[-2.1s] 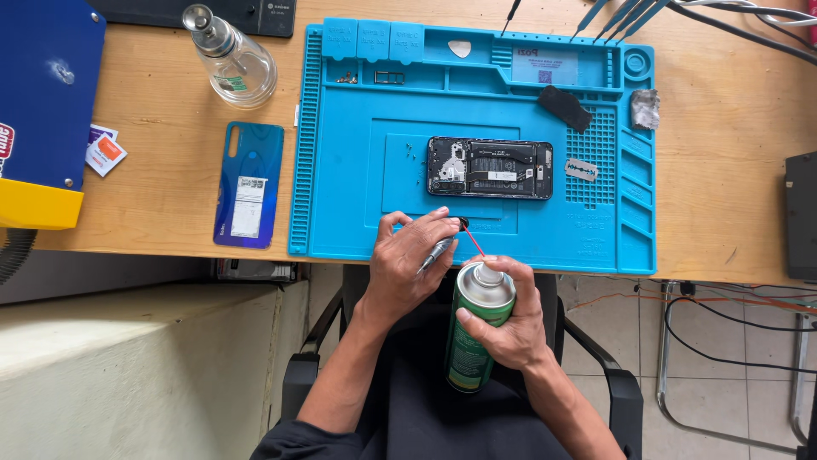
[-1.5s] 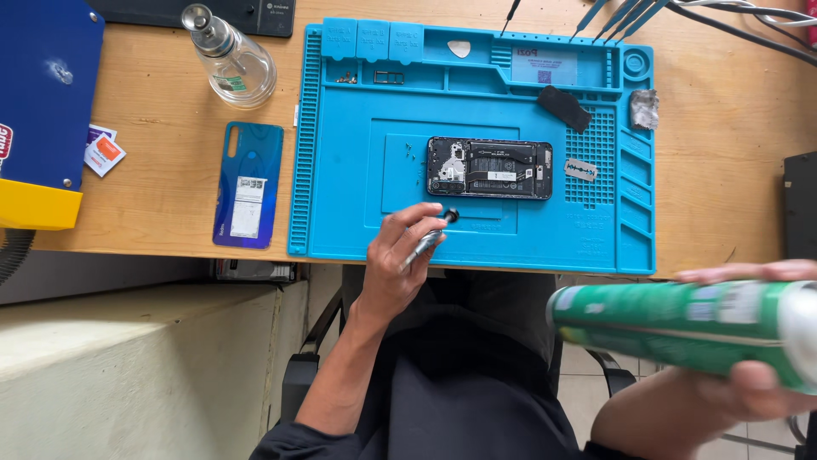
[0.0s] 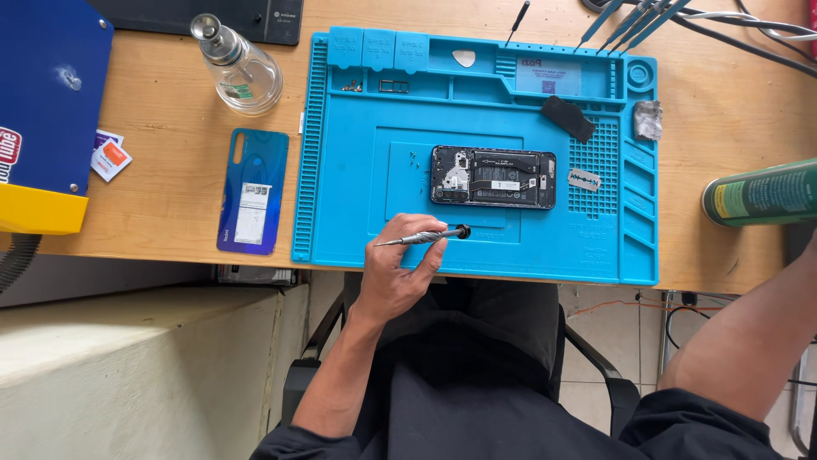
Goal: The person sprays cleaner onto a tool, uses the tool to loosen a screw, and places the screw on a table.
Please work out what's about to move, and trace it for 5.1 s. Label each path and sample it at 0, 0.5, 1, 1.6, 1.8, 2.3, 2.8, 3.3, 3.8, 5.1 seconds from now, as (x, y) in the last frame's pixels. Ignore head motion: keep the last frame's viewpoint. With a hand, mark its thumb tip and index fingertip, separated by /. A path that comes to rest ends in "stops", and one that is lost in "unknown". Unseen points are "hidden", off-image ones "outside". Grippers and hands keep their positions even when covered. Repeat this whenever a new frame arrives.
green spray can: hidden (764, 209) (768, 240) (787, 213) (776, 199) (779, 203) (769, 201) stops
silver screwdriver with black cap: (421, 238) (428, 239) (432, 231) (433, 227) (433, 228) (432, 227) (437, 239) (446, 229) (458, 232) (461, 230)
left hand: (444, 240)/(447, 230) (457, 244)/(455, 230) (458, 238)/(457, 223) (459, 236)/(458, 221) (459, 236)/(459, 221) (456, 237)/(457, 223) (461, 246)/(463, 234) (463, 241)/(433, 212) (459, 237)/(456, 225) (458, 234)/(460, 223)

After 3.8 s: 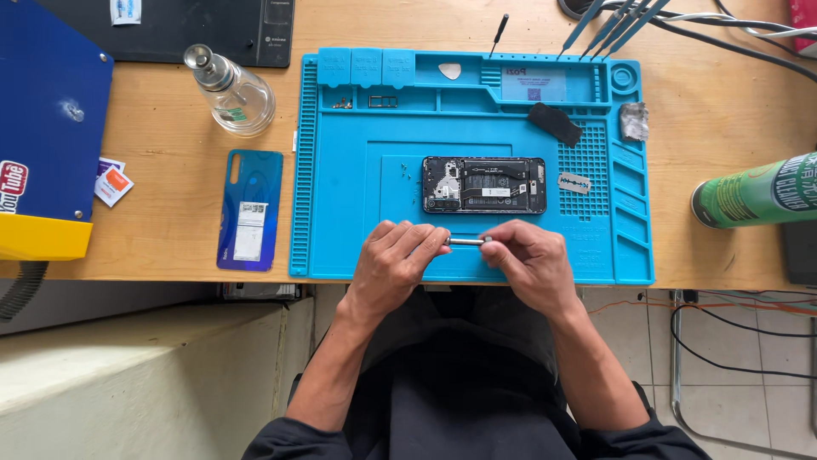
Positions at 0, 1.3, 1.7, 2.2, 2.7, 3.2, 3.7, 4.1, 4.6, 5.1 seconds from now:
silver screwdriver with black cap: (449, 240) (451, 239) (487, 242) (492, 237) (497, 194) (475, 191) (462, 194) (460, 194) (464, 194) (449, 197)
left hand: (450, 246)/(447, 234) (449, 243)/(450, 232) (473, 249)/(480, 231) (482, 247)/(481, 235) (431, 231)/(410, 180) (437, 239)/(433, 190) stops
right hand: (483, 243)/(483, 242) (471, 235)/(467, 222) (491, 244)/(532, 218) (472, 252)/(531, 205) (485, 205)/(531, 160) (466, 205)/(494, 163) (451, 207)/(465, 170) (447, 204)/(461, 168) (447, 201)/(474, 167) (439, 209)/(444, 179)

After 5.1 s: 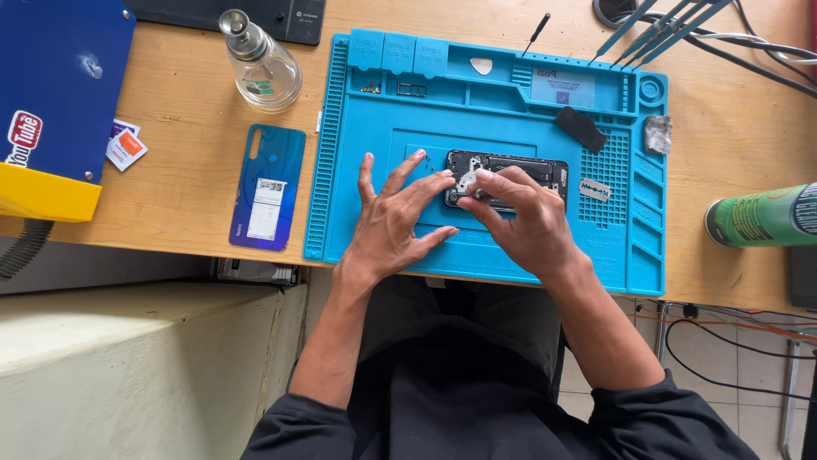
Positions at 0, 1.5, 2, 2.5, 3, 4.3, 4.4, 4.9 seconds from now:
right hand: (464, 201)/(477, 171) (470, 199)/(489, 163) (472, 196)/(494, 161) (470, 197)/(496, 157) (468, 198)/(490, 162) (470, 198)/(502, 155) stops

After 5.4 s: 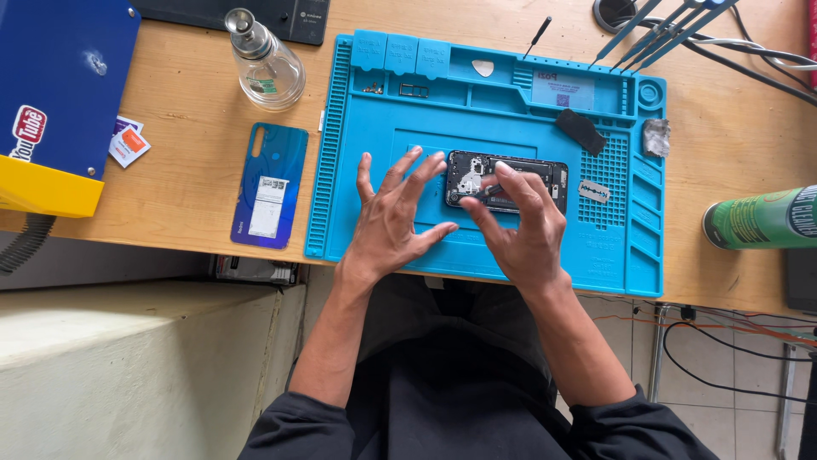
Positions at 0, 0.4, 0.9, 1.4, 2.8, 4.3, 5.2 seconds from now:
left hand: (457, 225)/(443, 158) (444, 211)/(418, 152) (432, 214)/(422, 166) stops
right hand: (471, 202)/(501, 164) (468, 198)/(495, 160) (475, 197)/(495, 158) (473, 199)/(492, 165) (463, 205)/(481, 168) (474, 196)/(495, 160) (476, 198)/(509, 164)

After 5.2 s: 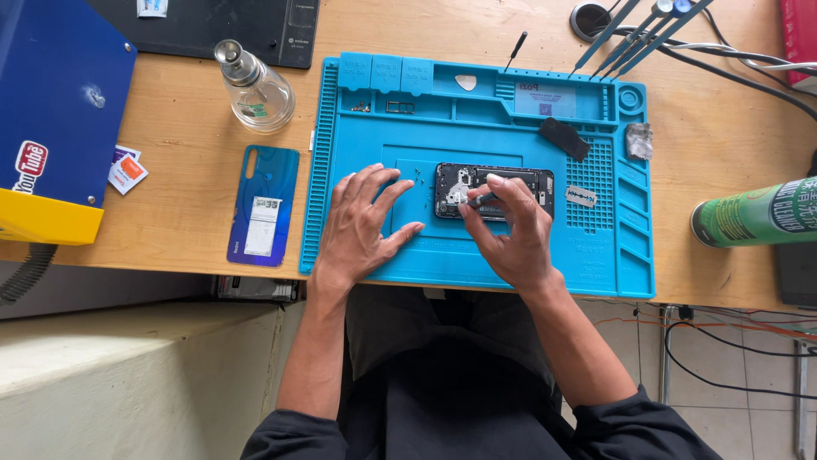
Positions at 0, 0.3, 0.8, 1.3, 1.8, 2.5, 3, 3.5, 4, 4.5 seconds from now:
silver screwdriver with black cap: (480, 199) (475, 199) (475, 202) (477, 203) (470, 201) (464, 201) stops
right hand: (463, 209)/(490, 176) (457, 211)/(483, 178) (459, 213)/(483, 183) (459, 216)/(481, 187) (457, 212)/(471, 183) (458, 213)/(467, 182) (455, 210)/(470, 176) (453, 212)/(464, 179) (460, 211)/(461, 186) (457, 208)/(454, 177)

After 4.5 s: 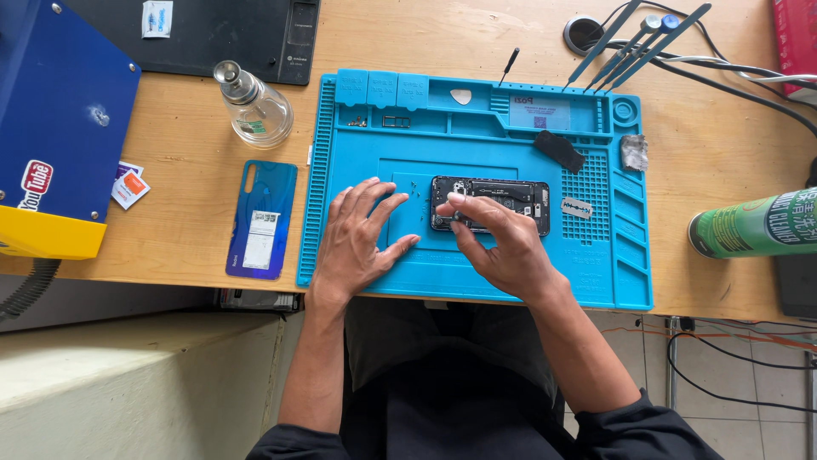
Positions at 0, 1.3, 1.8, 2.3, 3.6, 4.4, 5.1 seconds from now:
silver screwdriver with black cap: (456, 215) (485, 207) (498, 209) (501, 210) (443, 209) (443, 207) (452, 203)
left hand: (416, 237)/(408, 197) (417, 237)/(409, 197) (447, 244)/(443, 221) (432, 224)/(431, 221) (412, 216)/(419, 206) stops
right hand: (452, 223)/(446, 194) (467, 222)/(502, 176) (482, 221)/(552, 174) (482, 222)/(555, 180) (439, 221)/(443, 188) (434, 218)/(440, 180) (442, 219)/(445, 173)

